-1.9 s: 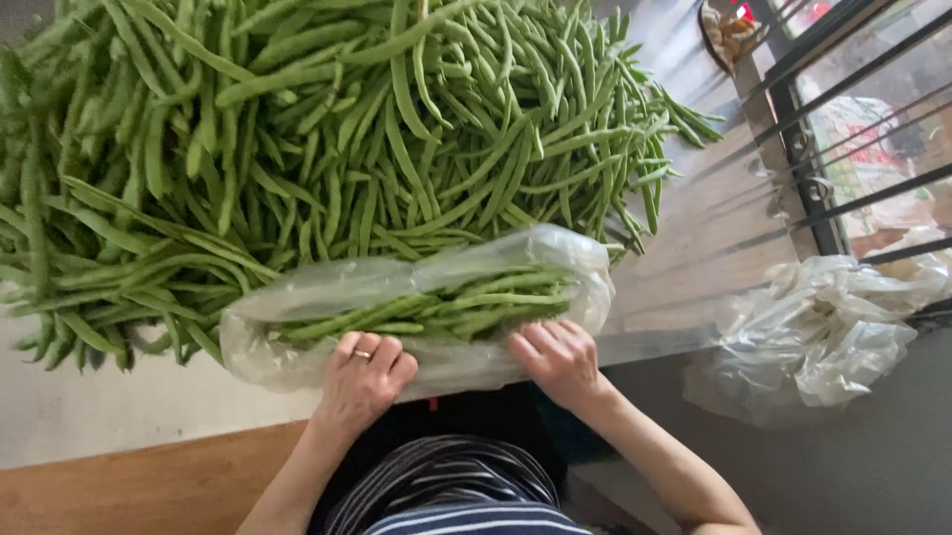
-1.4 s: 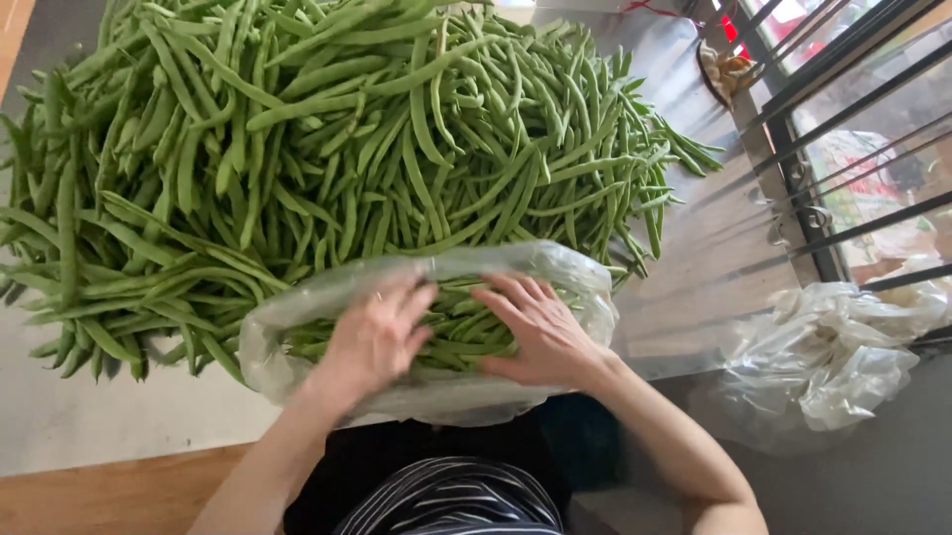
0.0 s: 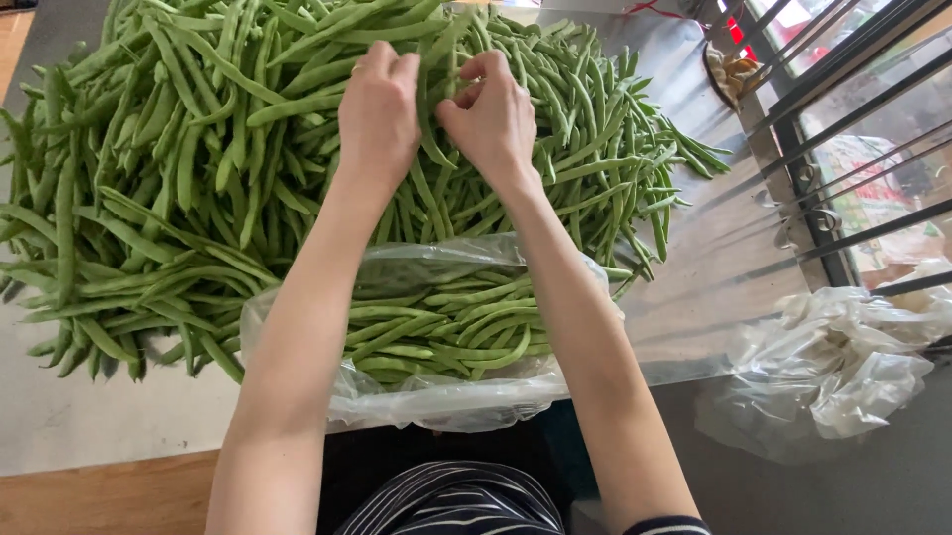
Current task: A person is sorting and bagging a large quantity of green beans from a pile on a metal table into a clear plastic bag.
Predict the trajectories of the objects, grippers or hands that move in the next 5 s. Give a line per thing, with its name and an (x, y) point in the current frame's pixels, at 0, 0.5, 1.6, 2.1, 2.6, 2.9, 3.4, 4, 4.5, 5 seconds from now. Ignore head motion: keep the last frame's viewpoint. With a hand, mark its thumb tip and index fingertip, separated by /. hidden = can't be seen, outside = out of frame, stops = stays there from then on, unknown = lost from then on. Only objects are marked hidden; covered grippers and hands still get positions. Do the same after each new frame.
handful of green beans: (393, 62) (360, 60) (288, 91) (222, 86) (394, 318) (412, 319) hidden hidden hidden hidden
handful of green beans: (451, 82) (558, 82) (552, 58) (489, 82) (516, 270) (511, 307) hidden hidden hidden hidden
handful of green beans: hidden hidden hidden hidden hidden hidden hidden (301, 113) (305, 80) (283, 102)
handful of green beans: hidden hidden hidden hidden hidden hidden hidden (344, 80) (373, 85) (474, 86)
left hand: (388, 96)/(408, 63) (397, 74)/(384, 86) (307, 111)/(300, 111) (244, 79)/(241, 107) (393, 333)/(407, 327) (423, 337)/(411, 321) (384, 341)/(396, 327) (311, 137)/(319, 141) (288, 115)/(304, 114) (280, 121)/(281, 107)
right hand: (453, 110)/(465, 80) (517, 53)/(521, 53) (529, 67)/(513, 81) (464, 89)/(470, 99) (507, 292)/(489, 288) (517, 325)/(536, 302) (551, 318)/(559, 302) (371, 110)/(371, 109) (398, 102)/(385, 86) (492, 103)/(484, 123)

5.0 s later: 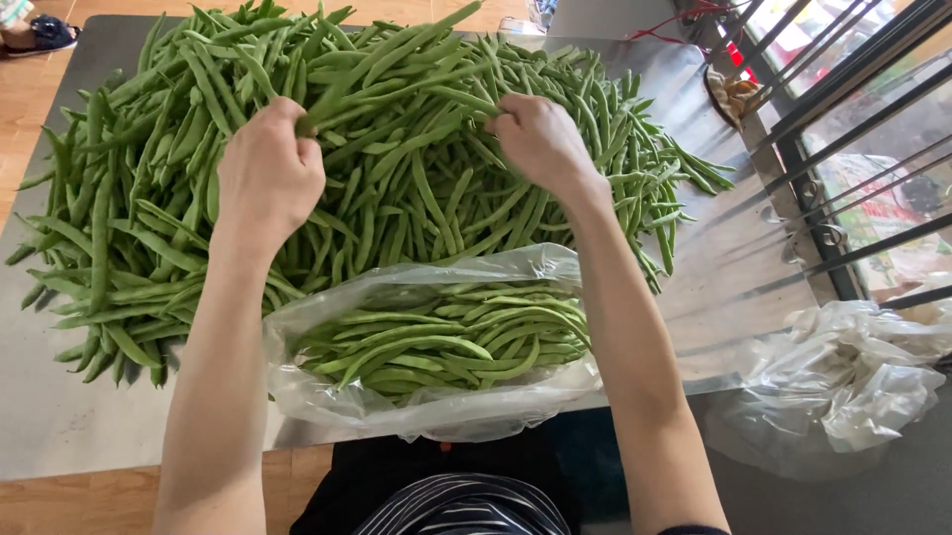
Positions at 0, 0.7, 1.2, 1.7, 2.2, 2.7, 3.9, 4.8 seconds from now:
handful of green beans: (306, 122) (393, 141) (329, 100) (423, 322) (412, 340) hidden hidden hidden
handful of green beans: (483, 106) (445, 84) (470, 56) (562, 208) (515, 320) hidden hidden hidden
handful of green beans: hidden hidden hidden hidden hidden hidden (242, 131) (251, 110)
handful of green beans: hidden hidden hidden hidden hidden hidden (450, 162) (549, 156)
left hand: (303, 139)/(304, 126) (407, 155)/(405, 149) (356, 127)/(360, 123) (414, 342)/(432, 335) (420, 376)/(415, 337) (432, 371)/(423, 326) (271, 176)/(262, 162) (264, 138)/(271, 134)
right hand: (500, 121)/(492, 140) (450, 94)/(445, 104) (480, 71)/(467, 65) (560, 246)/(538, 238) (543, 347)/(521, 307) (530, 441)/(545, 436) (438, 190)/(453, 187) (518, 171)/(542, 180)

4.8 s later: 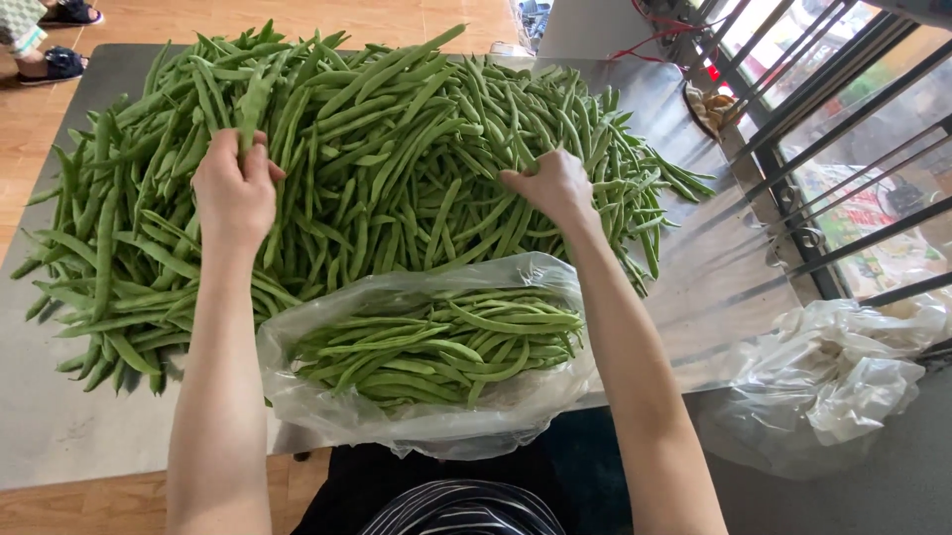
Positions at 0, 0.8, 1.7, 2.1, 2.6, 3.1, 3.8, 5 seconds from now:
handful of green beans: (250, 126) (280, 132) (408, 344) (407, 355) hidden hidden hidden hidden
handful of green beans: (533, 168) (601, 133) (488, 342) (498, 345) hidden hidden hidden hidden
handful of green beans: hidden hidden hidden hidden hidden (252, 181) (255, 178) (364, 150)
handful of green beans: hidden hidden hidden hidden hidden hidden (519, 151) (451, 153)
left hand: (262, 152)/(268, 148) (282, 157)/(274, 160) (399, 357)/(403, 349) (392, 392)/(412, 327) (353, 323)/(366, 301) (250, 189)/(253, 196) (258, 215)/(262, 194) (366, 171)/(362, 158)
right hand: (503, 182)/(527, 191) (594, 114)/(577, 107) (473, 379)/(496, 340) (495, 389)/(505, 317) (499, 293)/(506, 292) (493, 230)/(490, 222) (512, 163)/(513, 157) (474, 151)/(459, 134)

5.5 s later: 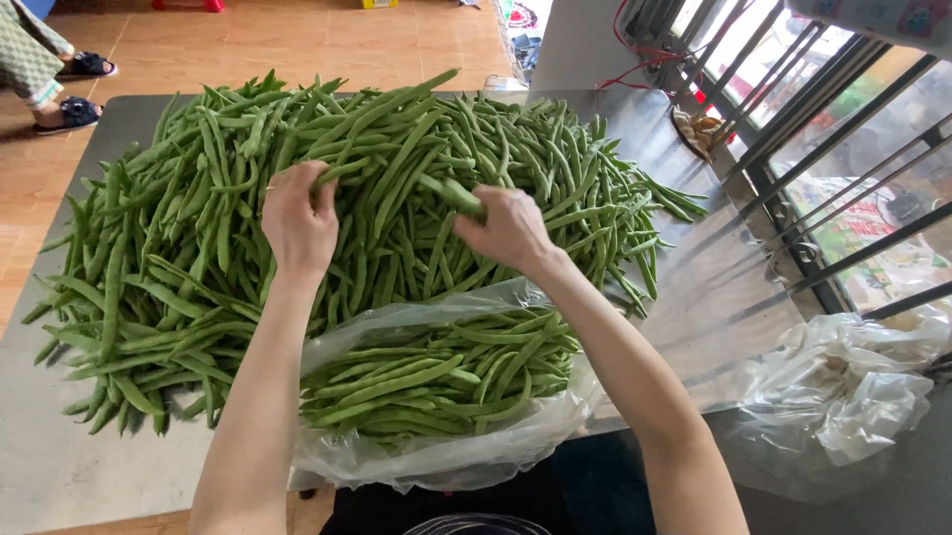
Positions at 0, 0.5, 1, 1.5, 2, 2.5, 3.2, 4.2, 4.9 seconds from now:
handful of green beans: (323, 175) (263, 145) (311, 150) (356, 217) (310, 238) (395, 372) (408, 374) hidden hidden
handful of green beans: (463, 199) (438, 229) (453, 191) (551, 197) (526, 277) (493, 362) hidden hidden hidden
left hand: (332, 176)/(330, 174) (275, 123)/(266, 96) (332, 159)/(338, 180) (409, 214)/(383, 211) (322, 262)/(328, 247) (389, 389)/(408, 373) (434, 410)/(409, 338) (395, 417)/(419, 344) (412, 425)/(421, 343)
right hand: (459, 223)/(472, 221) (423, 244)/(454, 245) (436, 206)/(451, 191) (534, 164)/(524, 168) (510, 296)/(500, 296) (488, 394)/(485, 350) (510, 465)/(508, 415) (495, 423)/(456, 326) (487, 422)/(455, 325)

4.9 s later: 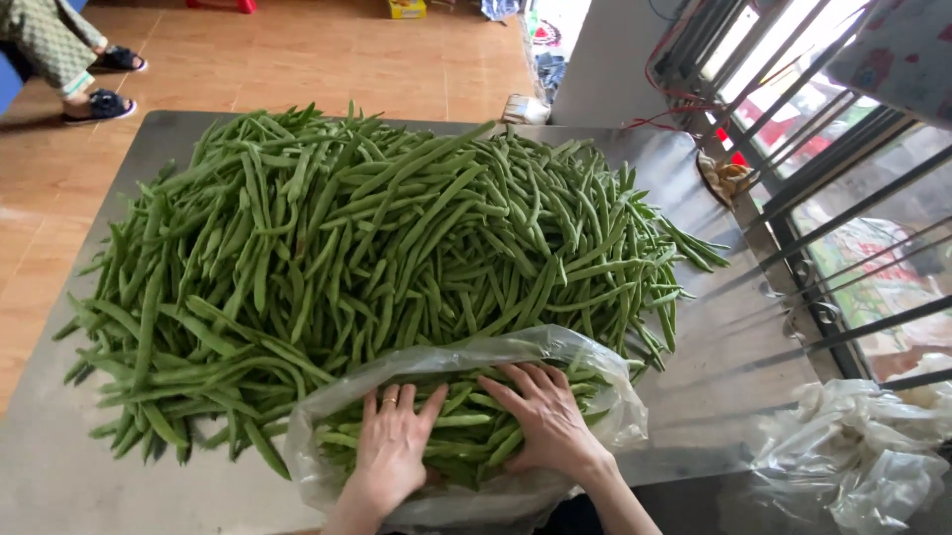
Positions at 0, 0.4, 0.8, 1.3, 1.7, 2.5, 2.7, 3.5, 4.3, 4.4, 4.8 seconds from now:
handful of green beans: hidden hidden hidden hidden hidden hidden hidden (337, 185) (363, 222) (347, 210) (293, 225)
handful of green beans: hidden hidden hidden hidden hidden hidden hidden (562, 214) (647, 174) (632, 186) (557, 291)
left hand: (431, 470)/(444, 387) (419, 463)/(441, 386) (421, 463)/(431, 383) (407, 470)/(423, 392) (405, 469)/(413, 392) (432, 413)/(427, 401) (422, 280)/(416, 283) (333, 194)/(350, 183) (366, 237)/(355, 229) (365, 232)/(360, 229) (316, 246)/(322, 233)
right hand: (506, 473)/(482, 376) (504, 462)/(487, 371) (502, 457)/(503, 372) (507, 470)/(490, 362) (514, 459)/(504, 359) (558, 261)/(559, 273) (536, 208)/(538, 204) (544, 224)/(540, 219) (617, 184)/(617, 179) (597, 205)/(597, 198) (548, 308)/(567, 307)

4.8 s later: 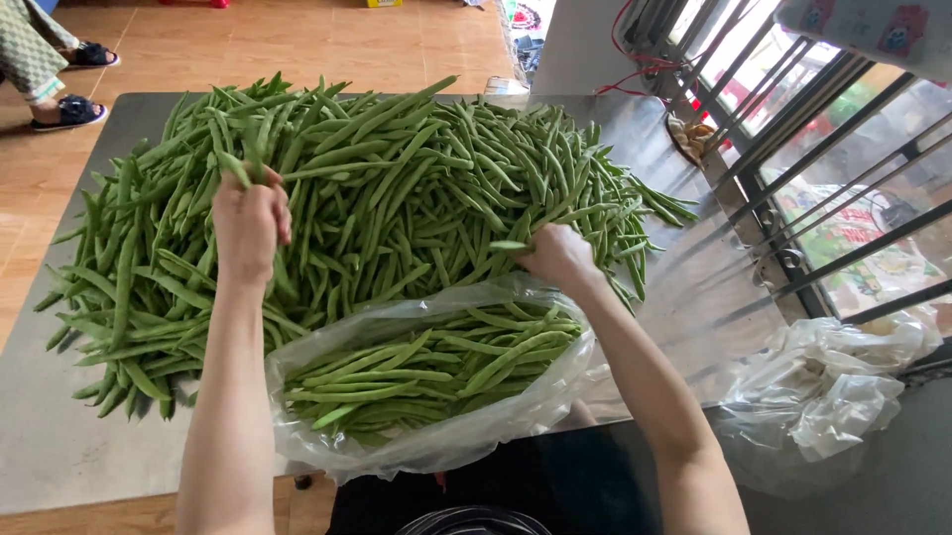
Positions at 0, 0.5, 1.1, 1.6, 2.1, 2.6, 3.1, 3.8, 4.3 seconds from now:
handful of green beans: (250, 175) (338, 256) (273, 216) (397, 370) hidden hidden hidden hidden hidden
handful of green beans: (524, 247) (509, 223) (596, 189) (460, 355) hidden hidden hidden hidden hidden
handful of green beans: hidden hidden hidden hidden hidden (376, 275) (328, 194) (311, 231) (304, 217)
handful of green beans: hidden hidden hidden hidden hidden (524, 224) (549, 228) (521, 234) (520, 216)
left hand: (274, 197)/(279, 184) (357, 274)/(357, 263) (247, 179)/(305, 204) (390, 382)/(408, 371) (410, 416)/(408, 364) (387, 295)/(387, 299) (326, 206)/(344, 200) (321, 238)/(317, 251) (311, 230)/(306, 238)
right hand: (515, 263)/(534, 263) (496, 242)/(512, 238) (597, 171)/(572, 177) (456, 353)/(450, 337) (484, 350)/(468, 315) (508, 246)/(525, 228) (549, 230)/(547, 206) (510, 243)/(523, 248) (514, 226)/(520, 228)

